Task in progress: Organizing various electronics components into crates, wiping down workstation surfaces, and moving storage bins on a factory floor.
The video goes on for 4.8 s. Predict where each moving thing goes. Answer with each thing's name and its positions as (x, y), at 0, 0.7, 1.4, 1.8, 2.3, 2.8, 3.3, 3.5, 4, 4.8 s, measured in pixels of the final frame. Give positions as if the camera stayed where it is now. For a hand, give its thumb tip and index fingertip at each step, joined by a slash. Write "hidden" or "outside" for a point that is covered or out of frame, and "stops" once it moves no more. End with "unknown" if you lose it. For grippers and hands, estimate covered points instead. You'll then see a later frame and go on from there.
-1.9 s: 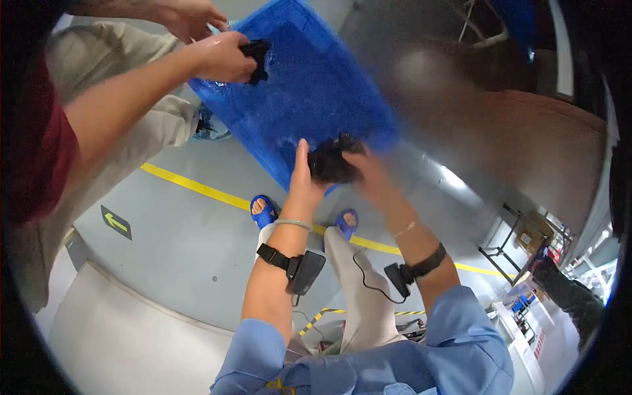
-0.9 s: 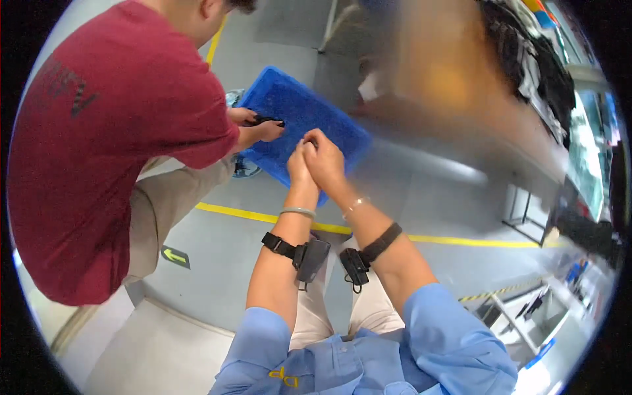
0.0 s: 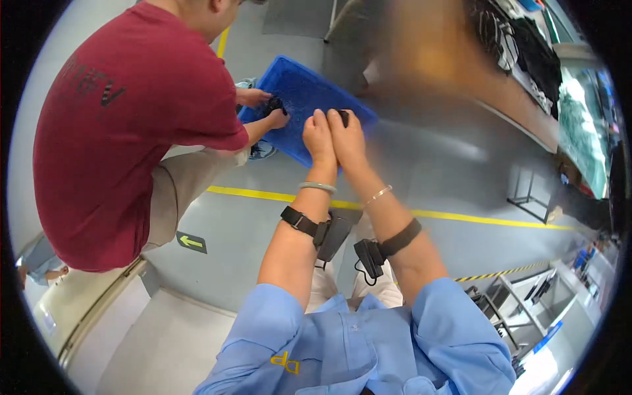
black wiping cloth: (342, 118) (341, 102) (319, 91) (329, 118) (303, 99) (373, 25) outside (366, 101) (242, 84) hidden
left hand: (318, 107)/(324, 117) (324, 97)/(334, 106) (301, 89)/(312, 92) (297, 100)/(312, 101) (250, 147)/(265, 145) (277, 203)/(287, 196) (312, 209)/(319, 205) (308, 180)/(323, 182) (198, 88)/(219, 85) (111, 119)/(119, 114)
right hand: (330, 113)/(337, 113) (338, 100)/(343, 96) (310, 81)/(318, 83) (327, 80)/(335, 83) (337, 38)/(316, 63) (410, 51)/(409, 28) outside (351, 65)/(351, 75) (230, 56)/(221, 79) unknown

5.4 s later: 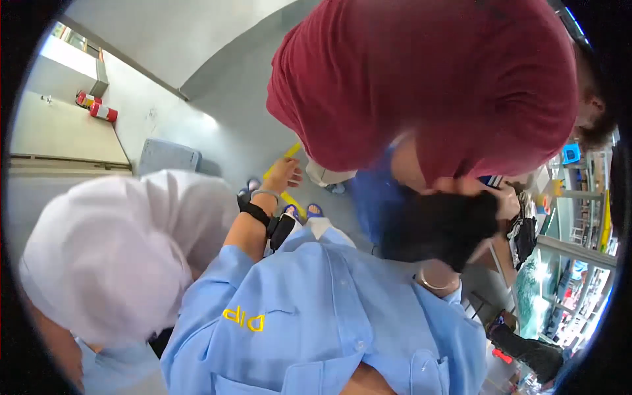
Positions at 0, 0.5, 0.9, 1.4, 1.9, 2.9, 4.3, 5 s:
black wiping cloth: (439, 227) (310, 160) (283, 70) (372, 67) (358, 66) (507, 218) (519, 174) (513, 211)
left hand: (297, 161)/(299, 162) (235, 154)/(238, 156) (187, 139)/(190, 140) (225, 67)/(228, 69) (243, 29)/(243, 32) (482, 97)/(480, 101) (516, 154)/(513, 156) (514, 153)/(510, 153)
right hand: (487, 210)/(460, 179) (326, 130)/(310, 134) (306, 54)/(292, 53) (401, 68)/(392, 61) (378, 76)/(373, 65) (513, 222)/(508, 231) (518, 170)/(519, 173) (511, 215)/(511, 217)

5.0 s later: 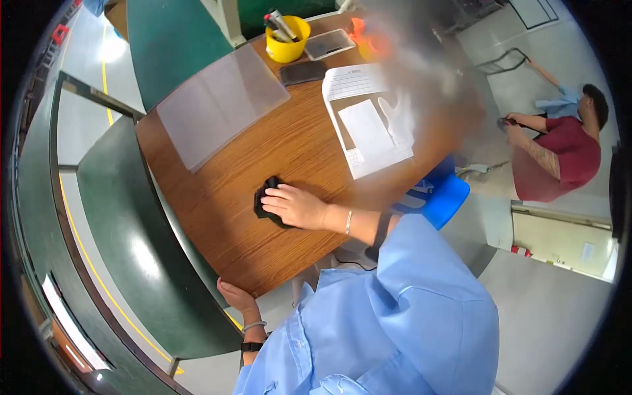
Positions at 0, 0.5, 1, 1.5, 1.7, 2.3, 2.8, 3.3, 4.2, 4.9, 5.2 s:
black wiping cloth: (270, 201) (284, 182) (263, 120) (185, 119) (198, 113) (237, 82) (244, 82) (238, 82) (207, 66) (186, 74) (213, 264)
clear plastic sheets: (221, 106) (221, 106) (221, 106) (190, 142) (198, 141) (212, 115) (227, 115) (220, 112) (137, 234) (136, 288) (124, 289)
left hand: (223, 282)/(220, 276) (223, 267)/(223, 263) (225, 278)/(223, 273) (232, 278)/(232, 274) (229, 275)/(227, 270) (180, 143)/(169, 140) (182, 141)/(185, 144) (175, 129)/(180, 132) (131, 306)/(131, 296) (152, 375)/(148, 365) (151, 388)/(145, 378)
right hand: (276, 194)/(273, 190) (284, 201)/(283, 181) (264, 121)/(261, 105) (195, 133)/(181, 128) (209, 120)/(195, 115) (245, 88)/(236, 78) (245, 92)/(237, 81) (242, 92)/(234, 80) (206, 89)/(203, 81) (186, 101)/(184, 97) (223, 265)/(220, 269)

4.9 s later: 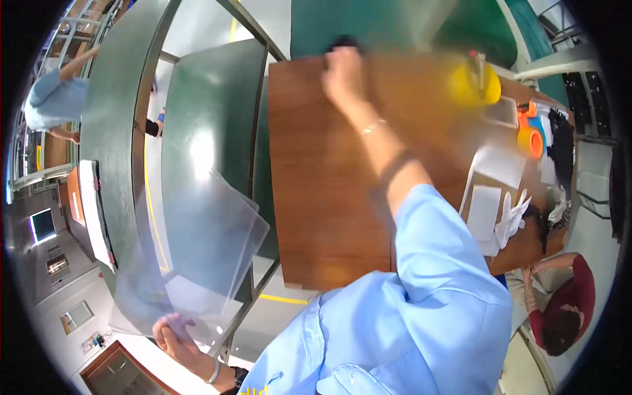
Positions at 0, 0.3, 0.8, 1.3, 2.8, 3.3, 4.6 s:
black wiping cloth: (343, 46) (275, 249) (347, 146) (387, 225) (326, 266) (407, 269) (518, 318)
clear plastic sheets: (193, 259) (177, 253) (190, 268) (200, 286) (354, 166) stops
left hand: (164, 329)/(165, 320) (155, 336)/(154, 325) (158, 328)/(159, 317) (158, 319)/(160, 309) (267, 237)/(256, 226) (286, 269)/(285, 258) (454, 316)/(454, 311)
right hand: (330, 75)/(329, 70) (284, 254)/(279, 256) (345, 171)/(342, 166) (387, 245)/(387, 234) (339, 287)/(331, 280) (392, 281)/(398, 276) (527, 314)/(525, 311)

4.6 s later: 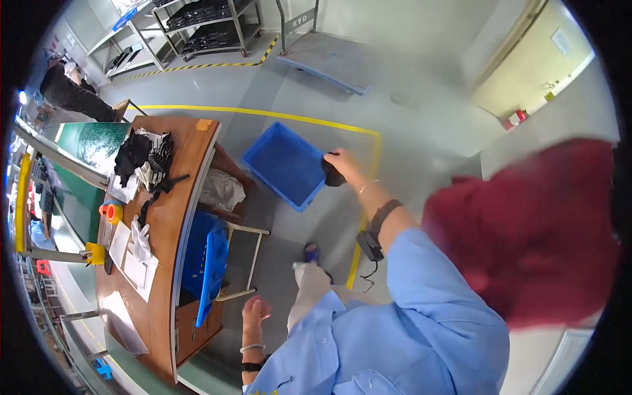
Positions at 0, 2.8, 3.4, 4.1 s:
black wiping cloth: (333, 172) (297, 6) outside (271, 0)
gray platform trolley with black handle: (324, 61) (332, 51) (329, 44) (329, 51)
left hand: (258, 300)/(260, 296) outside/(303, 2) outside outside/(279, 4)
right hand: (322, 159)/(325, 159) (260, 115)/(260, 117) (259, 109)/(258, 110) (266, 108)/(266, 110)

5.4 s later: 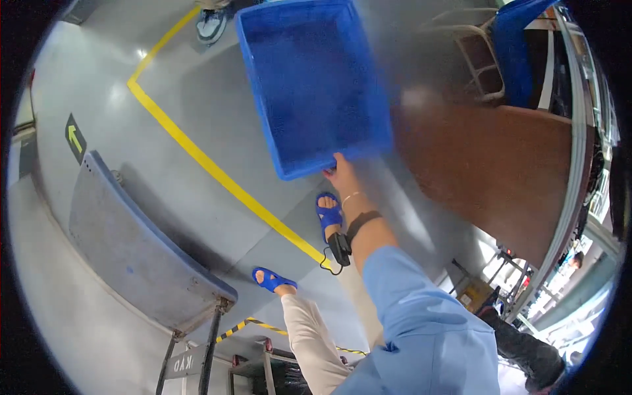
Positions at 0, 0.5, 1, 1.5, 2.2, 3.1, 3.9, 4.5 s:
blue plastic crate: (312, 87) (318, 89) (319, 87) (292, 93) (221, 128) (143, 210) (124, 240) (141, 218)
gray platform trolley with black handle: (138, 252) (139, 247) (139, 251) (130, 266) (109, 339) (114, 386) (124, 378) (135, 381)
right hand: (338, 156)/(335, 153) (338, 154)/(335, 152) (338, 154)/(332, 152) (319, 177)/(319, 171) (281, 239)/(289, 227) (198, 278)/(202, 273) (166, 289)/(171, 287) (154, 228)/(158, 211)

